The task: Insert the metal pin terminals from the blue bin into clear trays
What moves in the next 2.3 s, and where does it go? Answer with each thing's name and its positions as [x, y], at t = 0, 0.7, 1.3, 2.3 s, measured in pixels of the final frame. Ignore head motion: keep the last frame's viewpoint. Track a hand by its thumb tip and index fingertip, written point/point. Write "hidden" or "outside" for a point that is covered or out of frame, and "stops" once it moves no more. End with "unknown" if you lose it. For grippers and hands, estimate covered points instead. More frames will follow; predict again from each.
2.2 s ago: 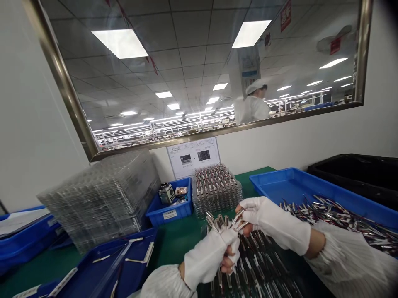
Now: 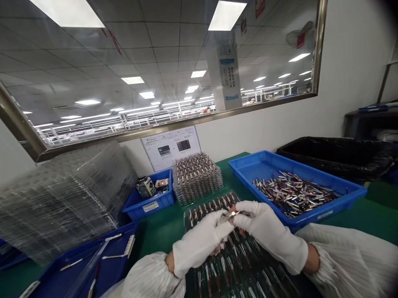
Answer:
bunch of metal pin terminals: [222, 221] [196, 195] [202, 202] [222, 224]
metal pin terminal: [235, 214] [224, 253] [215, 289] hidden
left hand: [233, 222]/[234, 228] [204, 196]/[204, 202] [207, 201]/[206, 206] [225, 226]/[225, 242]
right hand: [233, 220]/[230, 219] [240, 210]/[234, 211] [221, 291]/outside [238, 211]/[235, 215]

